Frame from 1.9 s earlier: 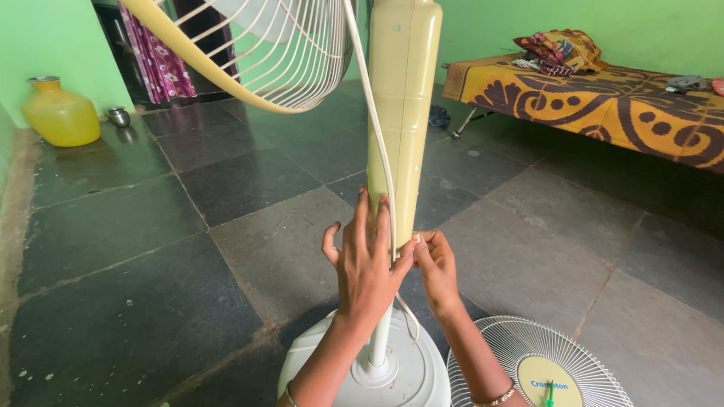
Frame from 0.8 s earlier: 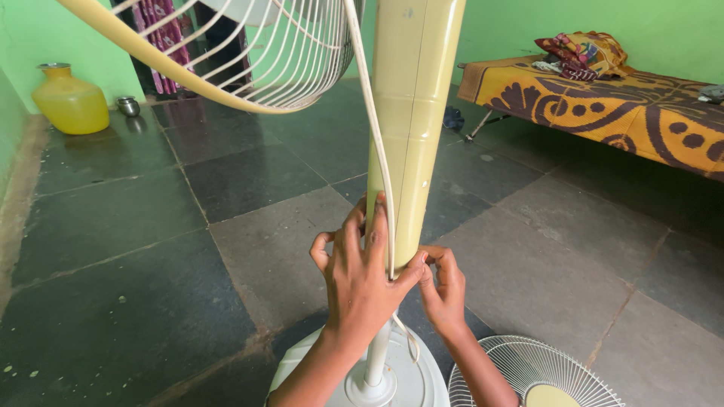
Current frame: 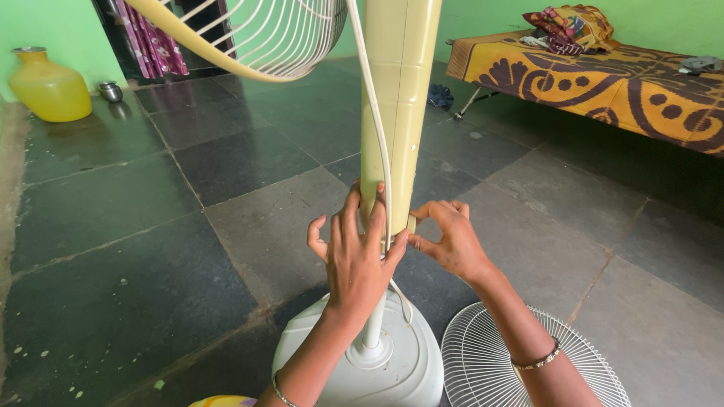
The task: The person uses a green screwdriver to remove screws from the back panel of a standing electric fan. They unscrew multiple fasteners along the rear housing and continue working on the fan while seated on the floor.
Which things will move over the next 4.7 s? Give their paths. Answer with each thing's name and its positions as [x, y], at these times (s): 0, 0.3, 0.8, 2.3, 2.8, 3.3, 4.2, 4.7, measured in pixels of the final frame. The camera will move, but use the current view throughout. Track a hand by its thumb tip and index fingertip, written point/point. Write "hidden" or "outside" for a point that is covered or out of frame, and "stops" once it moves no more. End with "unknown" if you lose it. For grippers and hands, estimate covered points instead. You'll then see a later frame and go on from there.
cream pedestal fan: [393, 153] [388, 158] [373, 160] [373, 160] [384, 157] stops
green screwdriver: hidden hidden hidden [521, 263] [481, 197] [456, 190] [489, 207] [486, 205]
left hand: [406, 232]/[382, 188] [404, 237]/[381, 195] [412, 252]/[372, 219] [510, 298]/[497, 244] [420, 210]/[348, 147] [411, 211]/[353, 149] [411, 207]/[355, 151] [416, 211]/[362, 149]
right hand: [405, 241]/[412, 221] [407, 246]/[414, 225] [436, 255]/[442, 229] [513, 274]/[518, 270] [468, 210]/[474, 190] [453, 205]/[460, 182] [470, 211]/[485, 180] [466, 206]/[468, 188]

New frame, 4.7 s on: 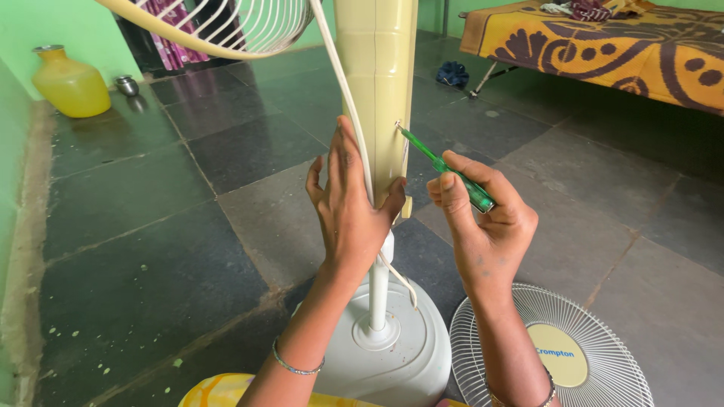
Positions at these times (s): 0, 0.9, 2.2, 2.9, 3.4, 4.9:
green screwdriver: [445, 168] hidden [404, 238] [429, 250] [439, 195] [458, 151]
left hand: [401, 185]/[339, 121] [406, 190]/[328, 123] [398, 207]/[324, 119] [393, 212]/[318, 119] stops
right hand: [445, 175]/[449, 157] [358, 244]/[365, 218] [362, 241]/[382, 235] [392, 266]/[403, 249] [445, 217]/[457, 195] [475, 167]/[475, 142]

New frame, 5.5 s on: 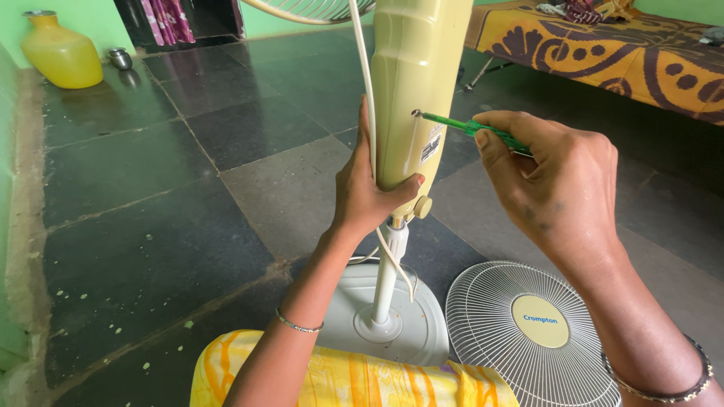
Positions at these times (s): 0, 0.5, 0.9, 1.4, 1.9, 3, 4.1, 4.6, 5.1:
green screwdriver: [473, 128] [466, 126] [459, 127] [468, 130] [457, 128] [464, 140] [499, 171] [413, 258] hidden
left hand: [423, 179]/[360, 97] [419, 182]/[357, 98] [420, 181]/[356, 99] [416, 183]/[357, 100] [414, 183]/[356, 99] [425, 167]/[364, 101] [419, 190]/[368, 126] [417, 231]/[392, 201] [409, 232]/[405, 225]
right hand: [484, 137]/[488, 118] [478, 130]/[480, 113] [469, 135]/[473, 118] [474, 127]/[480, 113] [466, 136]/[472, 121] [472, 149]/[475, 129] [494, 182]/[494, 168] [396, 272]/[406, 244] [382, 268]/[393, 248]

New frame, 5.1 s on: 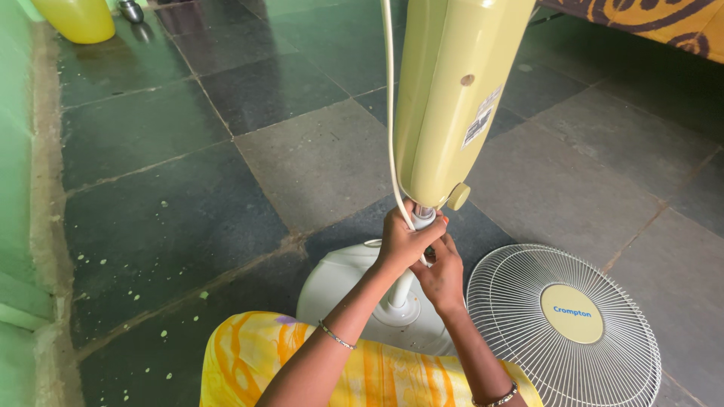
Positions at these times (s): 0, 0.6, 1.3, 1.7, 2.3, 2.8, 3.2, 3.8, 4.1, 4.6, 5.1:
cream pedestal fan: [446, 104] [430, 95] [412, 75] [415, 78] [420, 82] [417, 82] [423, 89] [414, 86] [416, 91] [415, 95] [417, 100]
green screwdriver: hidden hidden hidden [414, 204] hidden hidden hidden [475, 201] [471, 197] [470, 195] [459, 194]
left hand: [440, 221]/[436, 213] [432, 212]/[428, 199] [416, 194]/[419, 178] [414, 204]/[402, 161] [423, 117]/[353, 58] [421, 122]/[388, 73] [421, 132]/[392, 74] [414, 125]/[387, 83] stops
right hand: [406, 258]/[419, 235] [398, 240]/[412, 224] [378, 213]/[405, 207] [382, 223]/[404, 204] [381, 220]/[392, 202] [378, 218]/[399, 205] [379, 224]/[402, 212] [470, 213]/[479, 193] [476, 212]/[479, 191] [475, 208]/[476, 188] [450, 201]/[461, 186]

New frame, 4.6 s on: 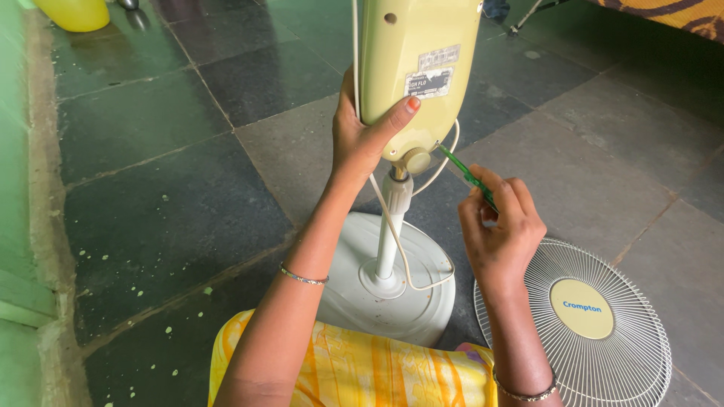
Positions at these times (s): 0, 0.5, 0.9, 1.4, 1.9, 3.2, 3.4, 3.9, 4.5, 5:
cream pedestal fan: [412, 70] [414, 75] [410, 77] [416, 77] [418, 77] [419, 78] [416, 78] [409, 80] stops
green screwdriver: [471, 177] [460, 178] [454, 166] [459, 185] [475, 179] [455, 151] [471, 165] [464, 168] [462, 173] [463, 163]
right hand: [476, 191]/[477, 170] [450, 185]/[461, 169] [457, 167]/[448, 171] [469, 172]/[447, 179] [467, 185]/[475, 165] [468, 175]/[459, 154] [465, 174]/[465, 153] [477, 158]/[451, 159] [464, 176]/[465, 168] [467, 164]/[465, 159]

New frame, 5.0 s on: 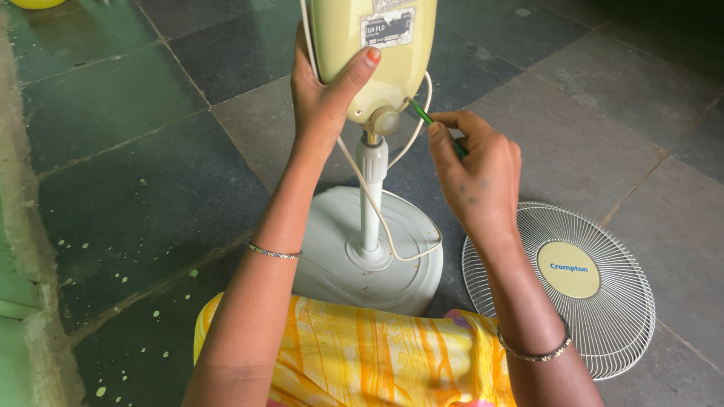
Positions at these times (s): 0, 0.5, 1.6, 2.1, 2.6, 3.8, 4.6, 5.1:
green screwdriver: [434, 125] [460, 124] [421, 110] [445, 124] [454, 122] [440, 113] stops
left hand: [372, 58]/[342, 15] [376, 57]/[343, 7] [370, 55]/[344, 10] [371, 50]/[342, 3] stops
right hand: [438, 126]/[436, 121] [461, 114]/[465, 109] [427, 133]/[425, 112] [441, 132]/[439, 112] [451, 128]/[446, 110] [440, 121]/[438, 101] stops

